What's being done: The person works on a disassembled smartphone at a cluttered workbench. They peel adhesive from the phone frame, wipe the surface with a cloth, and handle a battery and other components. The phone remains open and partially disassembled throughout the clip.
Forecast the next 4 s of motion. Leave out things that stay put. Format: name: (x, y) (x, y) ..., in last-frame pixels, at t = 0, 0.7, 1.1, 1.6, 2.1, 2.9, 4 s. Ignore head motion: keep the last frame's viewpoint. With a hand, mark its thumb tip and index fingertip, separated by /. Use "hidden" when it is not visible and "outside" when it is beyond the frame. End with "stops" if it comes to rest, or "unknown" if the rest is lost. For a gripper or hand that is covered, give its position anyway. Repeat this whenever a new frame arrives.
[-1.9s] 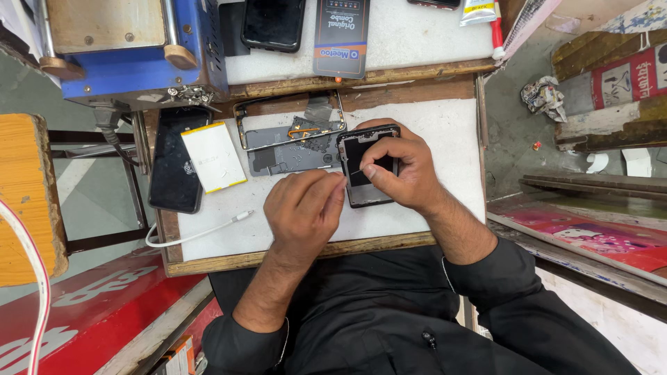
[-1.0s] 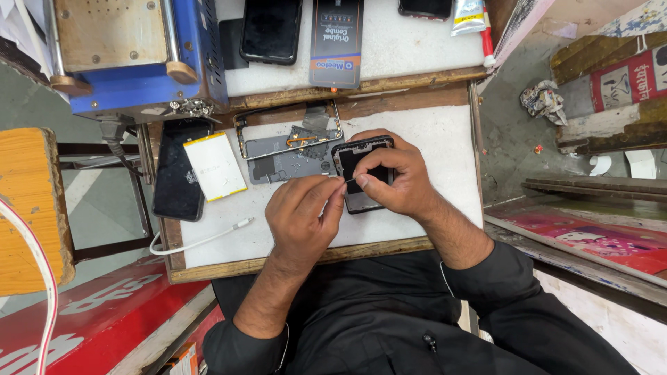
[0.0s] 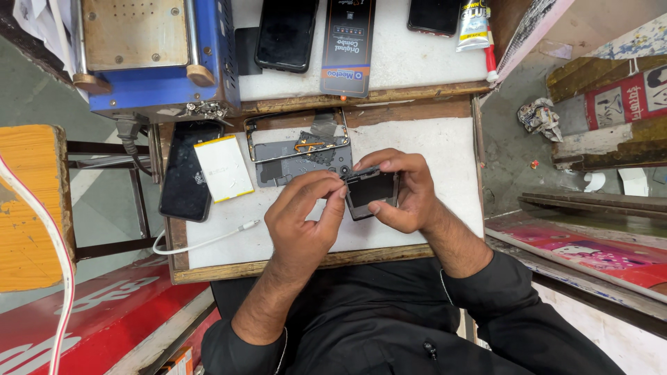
black and silver phone display chassis: (371, 193) (372, 206) (373, 207) (368, 207) stops
left hand: (342, 188)/(338, 182) (350, 209)/(347, 203) (356, 215)/(351, 209) (356, 218)/(351, 211) (356, 218)/(352, 210) (350, 222)/(347, 206) (357, 214)/(354, 204)
right hand: (371, 202)/(382, 167) (372, 216)/(385, 192) (376, 217)/(389, 202) (379, 215)/(387, 203) (379, 217)/(384, 203) (379, 218)/(379, 212) (372, 208)/(378, 204)

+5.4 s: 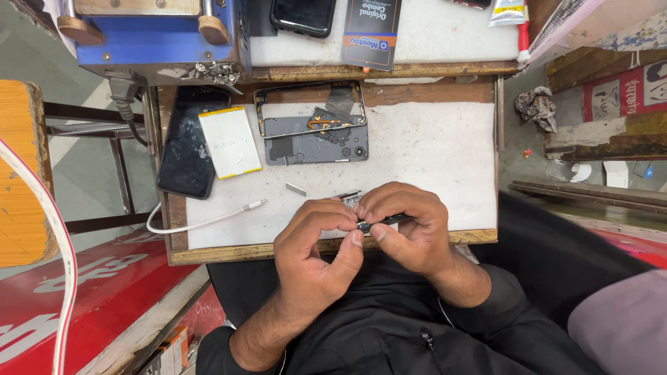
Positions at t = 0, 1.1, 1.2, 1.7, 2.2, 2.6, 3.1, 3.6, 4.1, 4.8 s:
black and silver phone display chassis: (371, 220) (364, 206) stops
left hand: (358, 234)/(351, 225) (354, 210)/(350, 202) (355, 205)/(348, 196) (356, 195)/(348, 185) (359, 196)/(350, 180) (356, 195)/(350, 187) (357, 198)/(349, 189) (357, 202)/(351, 194) stops
right hand: (375, 229)/(372, 218) (363, 205)/(375, 195) (366, 198)/(377, 189) (364, 188)/(370, 182) (367, 188)/(374, 182) (368, 190)/(374, 185) (376, 194)/(377, 183) (376, 198)/(379, 188) stops

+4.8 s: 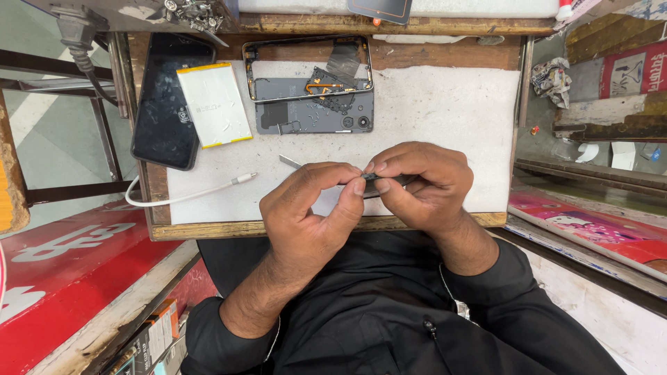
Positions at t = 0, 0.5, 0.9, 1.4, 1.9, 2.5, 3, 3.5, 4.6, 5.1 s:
black and silver phone display chassis: (372, 183) (372, 184) (377, 183) (377, 186) (381, 177) (388, 178) (383, 175) (384, 174) (383, 179) (380, 184)
left hand: (359, 181)/(353, 171) (358, 181)/(352, 172) (359, 183)/(353, 174) (361, 189)/(354, 179) (366, 172)/(365, 157) (370, 184)/(376, 170) (365, 174)/(364, 162) (365, 174)/(363, 164) (367, 179)/(368, 169) (372, 182)/(361, 169)
right hand: (377, 175)/(381, 166) (377, 177)/(382, 166) (389, 181)/(383, 165) (386, 179)/(384, 175) (399, 161)/(384, 152) (399, 170)/(386, 161) (391, 178)/(382, 157) (384, 171)/(382, 157) (387, 173)/(384, 161) (390, 181)/(385, 168)

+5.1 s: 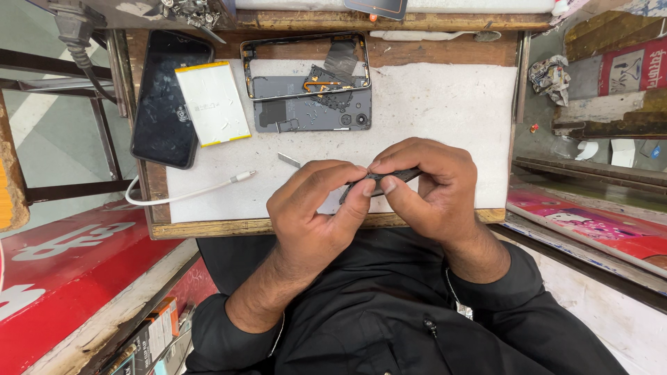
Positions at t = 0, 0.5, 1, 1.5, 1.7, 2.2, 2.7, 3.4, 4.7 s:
left hand: (369, 181)/(358, 168) (367, 182)/(358, 173) (353, 190)/(353, 174) (357, 190)/(357, 177) (361, 193)/(358, 179) (363, 190)/(361, 179) (359, 186)/(357, 177) (366, 191)/(362, 180) (352, 175)/(351, 151)
right hand: (387, 180)/(382, 167) (382, 180)/(377, 169) (379, 180)/(375, 171) (392, 177)/(378, 172) (390, 182)/(382, 174) (394, 183)/(383, 172) (392, 188)/(379, 171) (388, 184)/(381, 175) (389, 171)/(382, 153)

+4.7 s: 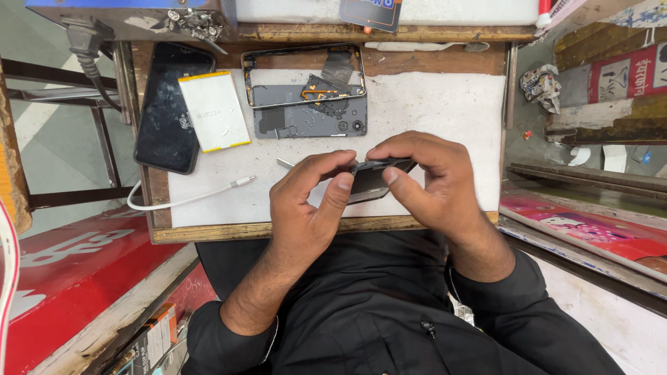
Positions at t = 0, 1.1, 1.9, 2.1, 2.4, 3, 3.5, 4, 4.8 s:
black and silver phone display chassis: (370, 179) (374, 180) (368, 165) (376, 159) (373, 148) (370, 176) (372, 188) (381, 192) (376, 163)
left hand: (351, 176)/(350, 153) (357, 176)/(351, 165) (352, 151)/(339, 119) (363, 166)/(332, 111) (368, 193)/(374, 142) (352, 221)/(351, 169) (357, 237)/(355, 181) (362, 238)/(370, 188) (410, 234)/(387, 167)
right hand: (386, 173)/(379, 155) (380, 180)/(375, 163) (379, 143)/(388, 119) (396, 128)/(412, 95) (400, 122)/(417, 92) (415, 137)/(394, 135) (421, 142)/(401, 148) (429, 143)/(417, 159) (507, 184)/(482, 179)

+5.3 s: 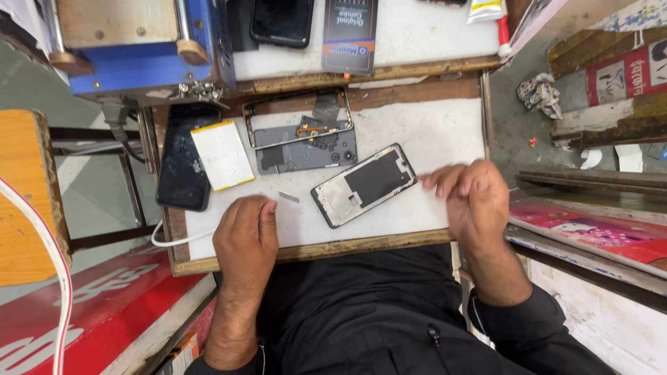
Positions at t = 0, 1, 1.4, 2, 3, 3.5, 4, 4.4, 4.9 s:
black and silver phone display chassis: (364, 185) (353, 199) (349, 206) stops
small metal blade: (289, 197) hidden hidden (316, 198) hidden hidden hidden hidden hidden
left hand: (272, 202)/(268, 204) (268, 208)/(262, 204) (282, 206)/(284, 190) (314, 208)/(312, 198) (400, 192)/(396, 188) (393, 192)/(391, 185) stops
right hand: (474, 185)/(457, 195) (378, 226)/(387, 182) (377, 233)/(377, 188) (398, 227)/(402, 164) (399, 237)/(403, 179) (399, 236)/(409, 182) (399, 235)/(403, 186) stops

